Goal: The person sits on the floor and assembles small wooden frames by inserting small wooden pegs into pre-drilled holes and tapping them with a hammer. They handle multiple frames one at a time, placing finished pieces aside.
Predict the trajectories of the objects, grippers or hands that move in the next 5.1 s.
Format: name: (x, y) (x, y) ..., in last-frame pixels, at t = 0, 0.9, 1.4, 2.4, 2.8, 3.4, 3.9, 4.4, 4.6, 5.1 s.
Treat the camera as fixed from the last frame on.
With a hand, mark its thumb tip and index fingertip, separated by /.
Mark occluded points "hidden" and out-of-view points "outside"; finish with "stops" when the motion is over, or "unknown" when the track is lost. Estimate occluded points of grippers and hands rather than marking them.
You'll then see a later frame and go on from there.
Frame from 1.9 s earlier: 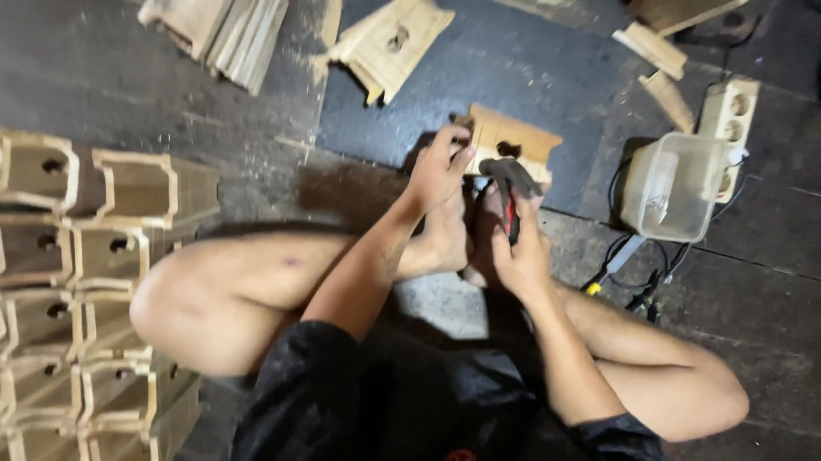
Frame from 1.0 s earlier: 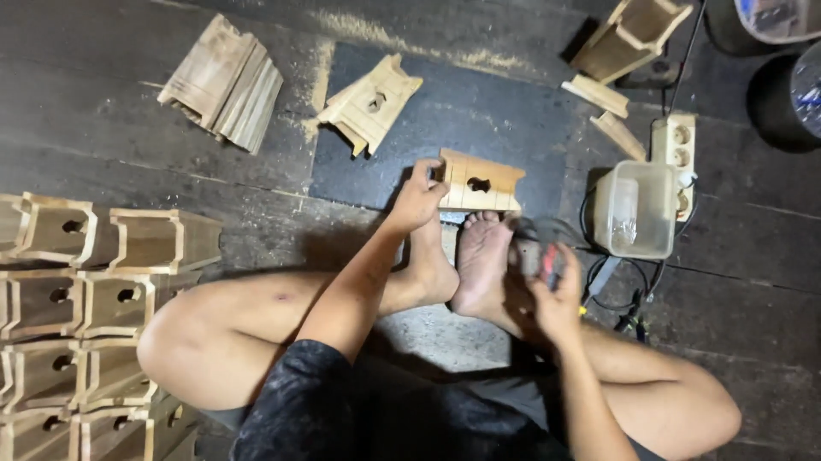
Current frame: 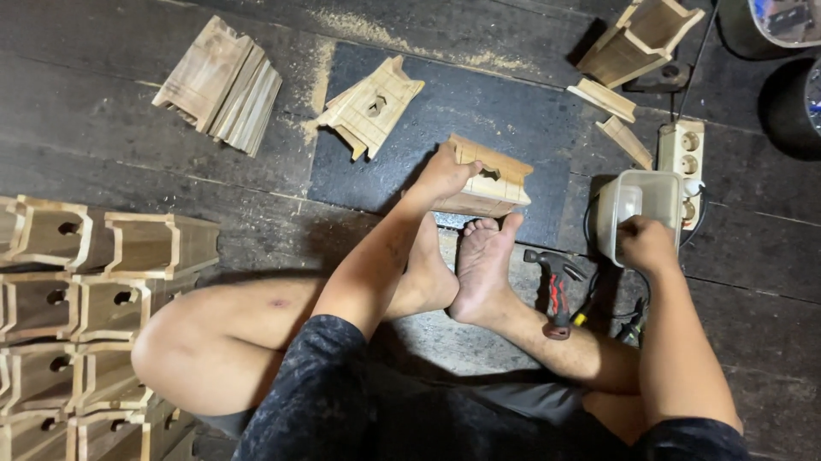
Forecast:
claw hammer with red and black handle: (557, 289) (557, 289) (557, 289) (557, 289) (557, 289) (572, 238) (542, 233) (534, 236) (521, 234) (534, 240)
left hand: (482, 164)/(453, 144) (474, 187)/(455, 177) (481, 185)/(461, 173) (484, 182)/(473, 173) (482, 184)/(457, 173) (475, 186)/(455, 177) (473, 189)/(451, 179) (473, 187)/(445, 172) (477, 191)/(454, 173) (468, 188)/(450, 162)
right hand: (624, 236)/(619, 232) (647, 231)/(651, 233) (626, 232)/(631, 235) (494, 214)/(500, 216) (521, 249)/(551, 232) (531, 264)/(552, 251) (511, 260)/(530, 244) (510, 261)/(528, 242) (504, 263)/(518, 238) (514, 262)/(529, 253)

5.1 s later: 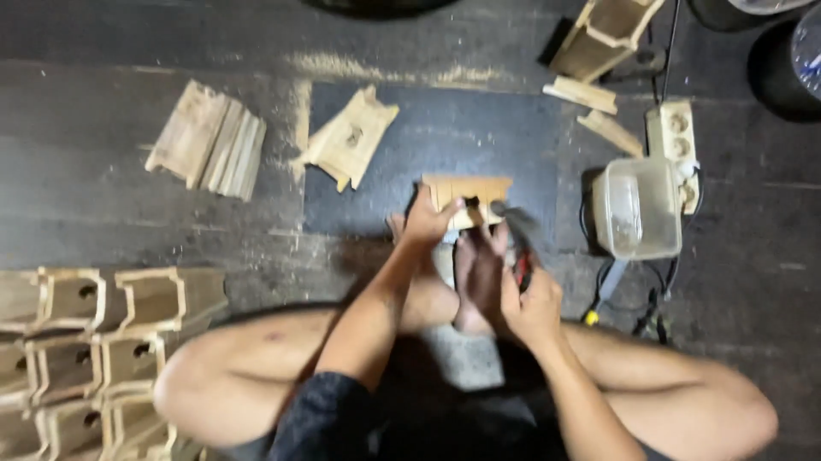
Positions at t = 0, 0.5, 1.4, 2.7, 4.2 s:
claw hammer with red and black handle: (521, 250) (549, 263) (550, 284) (550, 284) (561, 268)
assembled wooden frame with keyhole: (468, 201) (468, 198) (461, 180) (480, 205) (466, 209)
clear plastic tub: (639, 207) (639, 207) (635, 206) (616, 215) (616, 215)
left hand: (456, 203)/(437, 180) (474, 198)/(438, 176) (450, 214)/(456, 154) (469, 239)/(472, 184) (468, 243)/(454, 185)
right hand: (509, 272)/(523, 261) (530, 280)/(550, 245) (614, 233)/(612, 224) (487, 238)/(481, 222) (537, 285)/(559, 274)

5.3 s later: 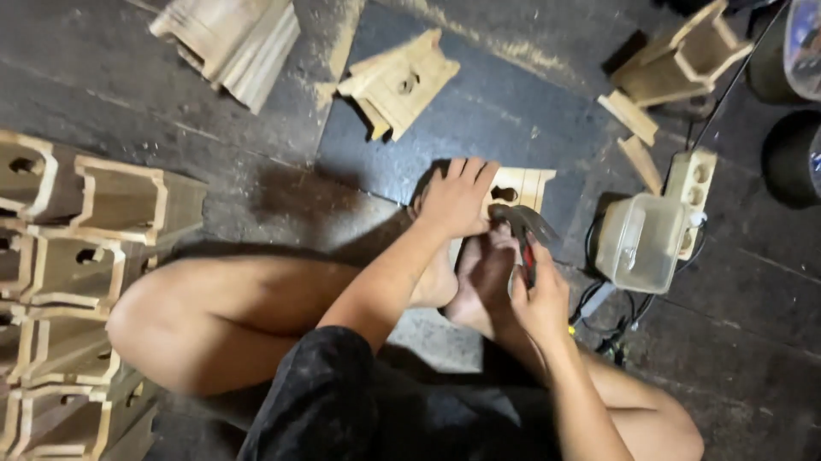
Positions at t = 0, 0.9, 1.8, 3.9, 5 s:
claw hammer with red and black handle: (525, 243) (530, 245) (517, 242) hidden (552, 262)
assembled wooden frame with keyhole: (508, 195) (510, 191) (502, 193) outside outside
left hand: (483, 224)/(496, 167) (485, 212)/(499, 164) (485, 212)/(496, 163) outside outside
right hand: (515, 267)/(529, 235) (519, 278)/(532, 246) (516, 275)/(518, 243) (415, 193)/(418, 170) (547, 292)/(563, 260)

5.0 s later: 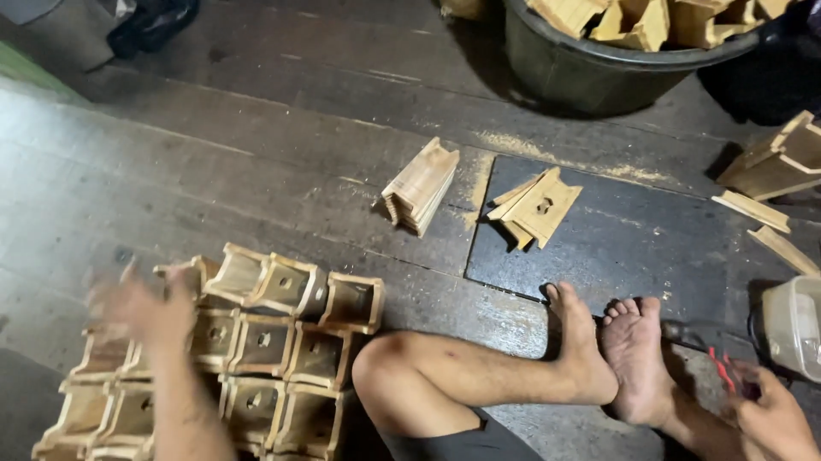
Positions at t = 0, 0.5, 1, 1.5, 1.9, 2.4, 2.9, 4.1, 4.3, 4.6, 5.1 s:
claw hammer with red and black handle: (721, 364) (714, 313) stops
wooden panel with keyhole: (543, 206) (543, 206) (533, 216) (531, 226) (643, 223) (657, 225) stops
wooden panel with keyhole: hidden hidden hidden hidden hidden (699, 225) (677, 274) (620, 280) (620, 279) (625, 279) (634, 279)
plain wooden panel: (421, 177) (431, 177) (437, 173) (445, 171) (601, 260) (614, 269) (627, 301) (633, 308) (633, 308) (640, 310) hidden
plain pinkish wooden panel: hidden hidden hidden hidden hidden (612, 254) (637, 254) stops
left hand: (176, 266)/(136, 267) (435, 205)/(420, 158) (437, 200)/(419, 161) (449, 198)/(432, 164) (588, 282)/(599, 250) (606, 282)/(614, 271) (605, 306)/(615, 282) (622, 310)/(621, 287) (618, 307)/(621, 286) (631, 308)/(629, 291) (628, 303)/(630, 290)
right hand: (725, 399)/(731, 364) (639, 292)/(659, 245) (547, 224)/(531, 198) (547, 245)/(525, 205) (642, 249)/(658, 218) (685, 263)/(723, 222) (674, 312)/(698, 266) (659, 319)/(663, 319) (659, 321)/(665, 321) (658, 320)/(664, 321) (806, 333)/(812, 326)

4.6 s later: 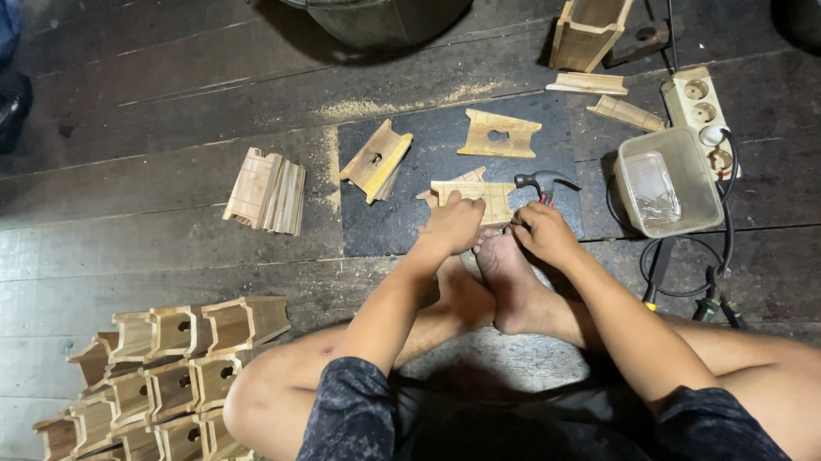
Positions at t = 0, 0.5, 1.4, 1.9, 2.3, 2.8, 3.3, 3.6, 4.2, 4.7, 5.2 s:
claw hammer with red and black handle: (545, 196) (545, 196) (545, 196) (545, 196) (545, 196) (545, 196) (545, 196) (545, 196) (545, 196) (552, 207) (522, 232)
right hand: (517, 228)/(521, 227) (651, 189)/(661, 178) (654, 193)/(659, 198) (658, 185)/(657, 175) (545, 207)/(543, 200) (507, 217)/(503, 211) (508, 217)/(505, 214) (508, 217)/(505, 214) (503, 224)/(502, 217) (544, 228)/(555, 228) (530, 257)/(525, 221)

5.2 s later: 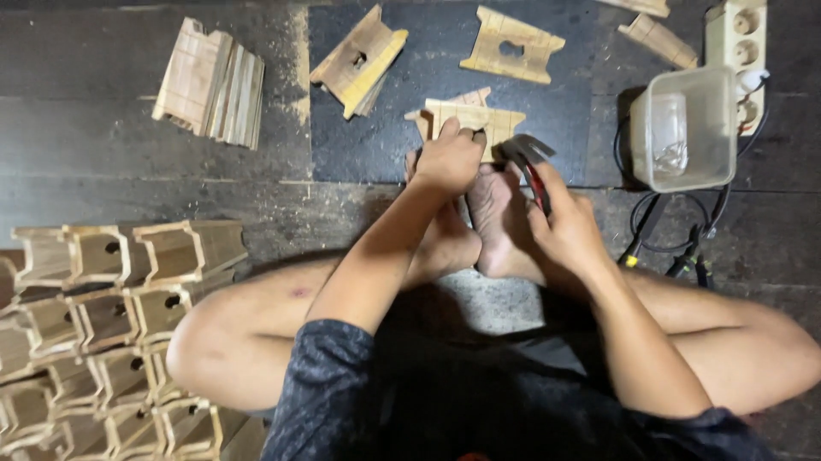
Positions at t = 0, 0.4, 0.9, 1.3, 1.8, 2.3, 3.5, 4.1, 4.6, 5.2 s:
claw hammer with red and black handle: (534, 175) (566, 168) (563, 174) (547, 176) (555, 183) (533, 126) (569, 196) stops
clear plastic tub: (685, 129) (685, 129) (685, 129) (685, 129) (685, 129) (685, 129) (676, 126) (675, 127) (665, 129) (665, 129)
wooden panel with keyhole: (473, 128) (474, 117) (467, 123) (471, 128) (468, 127) (481, 68) (472, 128) (474, 128) (476, 124) (472, 118)
left hand: (483, 161)/(478, 144) (482, 152)/(478, 142) (484, 163)/(474, 141) (490, 159)/(478, 143) (484, 154)/(475, 141) (480, 135)/(478, 137) (432, 160)/(432, 149) (433, 160)/(433, 151) stops
right hand: (532, 203)/(536, 161) (544, 207)/(553, 188) (537, 209)/(546, 194) (539, 206)/(547, 184) (529, 203)/(538, 187) (530, 194)/(550, 171) (667, 147)/(663, 144) (652, 140)/(655, 122) (461, 155)/(455, 136) (455, 158)/(444, 142)

